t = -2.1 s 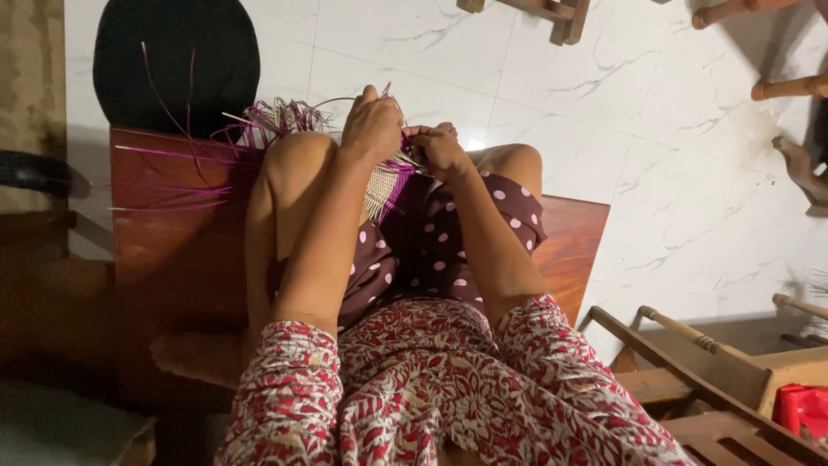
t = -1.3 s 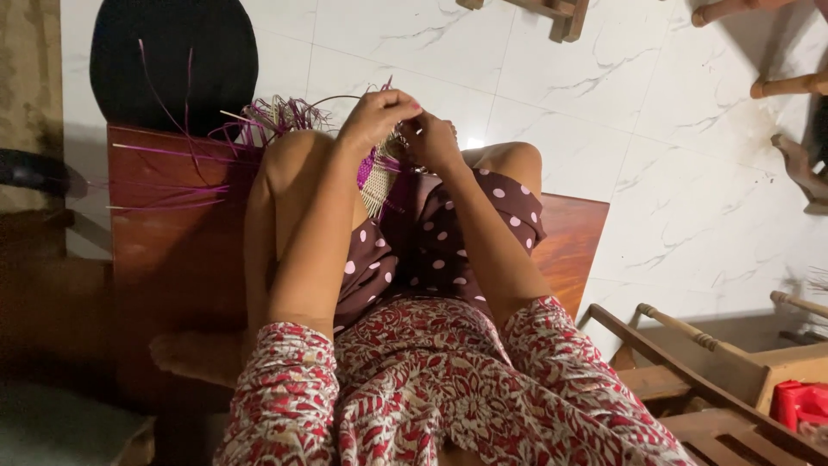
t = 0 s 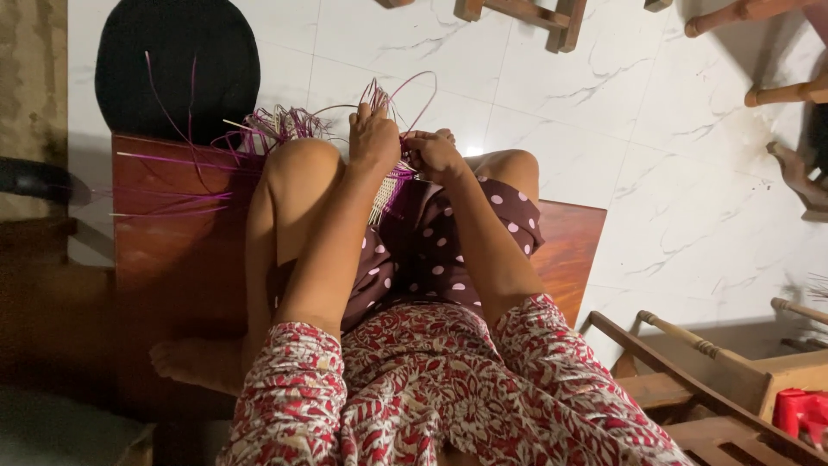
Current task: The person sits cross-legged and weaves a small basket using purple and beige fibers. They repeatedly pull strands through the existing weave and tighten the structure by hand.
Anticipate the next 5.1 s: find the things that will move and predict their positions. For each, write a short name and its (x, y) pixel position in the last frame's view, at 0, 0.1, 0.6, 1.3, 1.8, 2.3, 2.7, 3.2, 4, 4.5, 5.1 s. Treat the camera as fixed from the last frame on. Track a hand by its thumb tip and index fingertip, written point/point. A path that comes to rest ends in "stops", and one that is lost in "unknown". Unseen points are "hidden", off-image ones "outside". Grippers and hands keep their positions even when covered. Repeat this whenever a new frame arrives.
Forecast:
left hand: (398, 141)/(389, 140) (392, 141)/(387, 142) (381, 139)/(388, 155) (407, 139)/(406, 139) (423, 113)/(426, 112) (334, 58)/(327, 23) (398, 134)/(405, 138) (400, 140)/(390, 138) (417, 118)/(414, 125) (362, 145)/(365, 153) (326, 140)/(317, 144)
right hand: (406, 141)/(400, 142) (406, 143)/(402, 142) (452, 87)/(447, 83) (470, 75)/(465, 65) (400, 131)/(402, 138) (403, 131)/(405, 139) (402, 148)/(399, 147) (407, 140)/(400, 139) (386, 150)/(388, 134) (392, 147)/(397, 129) (398, 147)/(401, 131)

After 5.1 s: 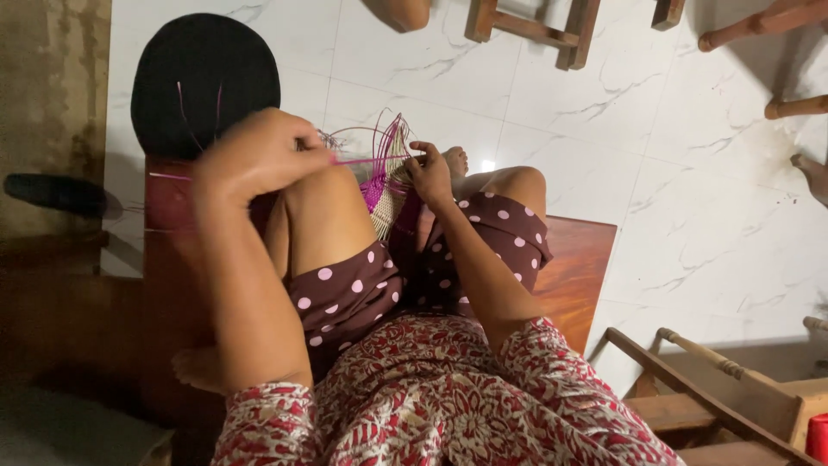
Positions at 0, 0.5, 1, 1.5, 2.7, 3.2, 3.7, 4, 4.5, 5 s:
purple and beige woven basket: (387, 189) (387, 190) (391, 193) (389, 189) (384, 195) (388, 205) (391, 209) (392, 202) (391, 204) (392, 194)
left hand: (333, 157)/(325, 160) (396, 139)/(376, 138) (379, 155)/(378, 163) (363, 157)/(356, 157) (358, 151)/(356, 151) (351, 147)/(352, 149) (360, 164)/(355, 166) (373, 173)/(372, 167) (366, 181)/(374, 182) (357, 180)/(354, 191)
right hand: (406, 162)/(409, 147) (402, 160)/(404, 148) (418, 156)/(413, 149) (399, 159)/(402, 150) (388, 166)/(388, 160) (372, 161)/(374, 165) (366, 174)/(365, 169) (358, 143)/(366, 168) (377, 197)/(384, 192) (415, 114)/(408, 112)

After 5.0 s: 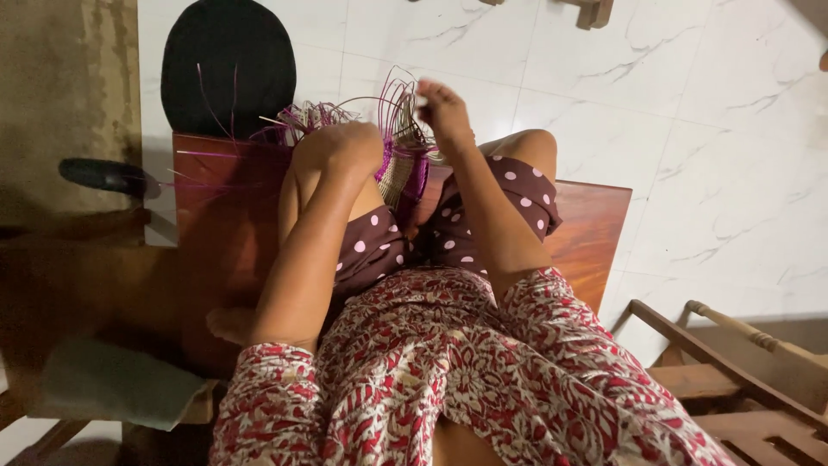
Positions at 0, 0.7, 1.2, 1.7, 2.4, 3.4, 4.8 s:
left hand: (367, 154)/(365, 165) (371, 133)/(365, 136) (375, 137)/(374, 147) (379, 132)/(372, 140) (375, 133)/(371, 140) (386, 132)/(377, 136) (358, 147)/(336, 129)
right hand: (421, 87)/(415, 85) (391, 144)/(383, 139) (387, 151)/(389, 147) (394, 156)/(388, 138) (417, 128)/(411, 116) (423, 136)/(418, 127) (400, 151)/(388, 134)

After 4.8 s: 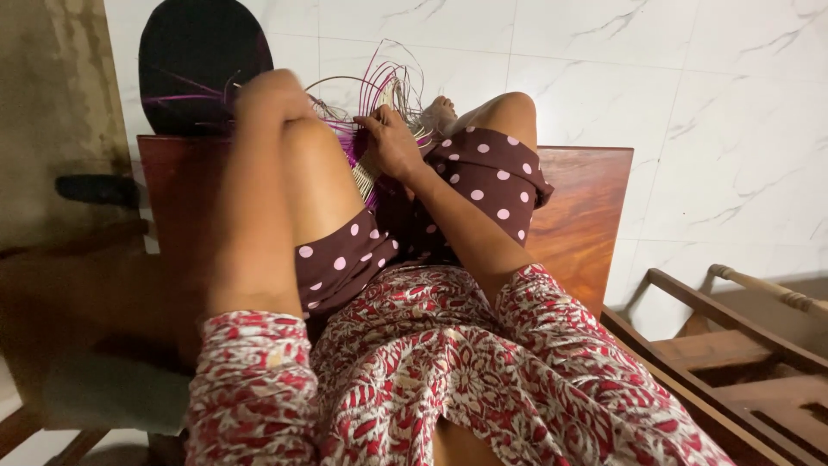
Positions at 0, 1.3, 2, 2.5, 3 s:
left hand: (319, 130)/(296, 113) (240, 141)/(242, 148) (376, 119)/(370, 118) (352, 58)/(331, 34) (371, 120)/(369, 123)
right hand: (370, 131)/(356, 114) (397, 114)/(387, 103) (398, 117)/(395, 113) (393, 106)/(397, 119) (385, 59)/(383, 63)

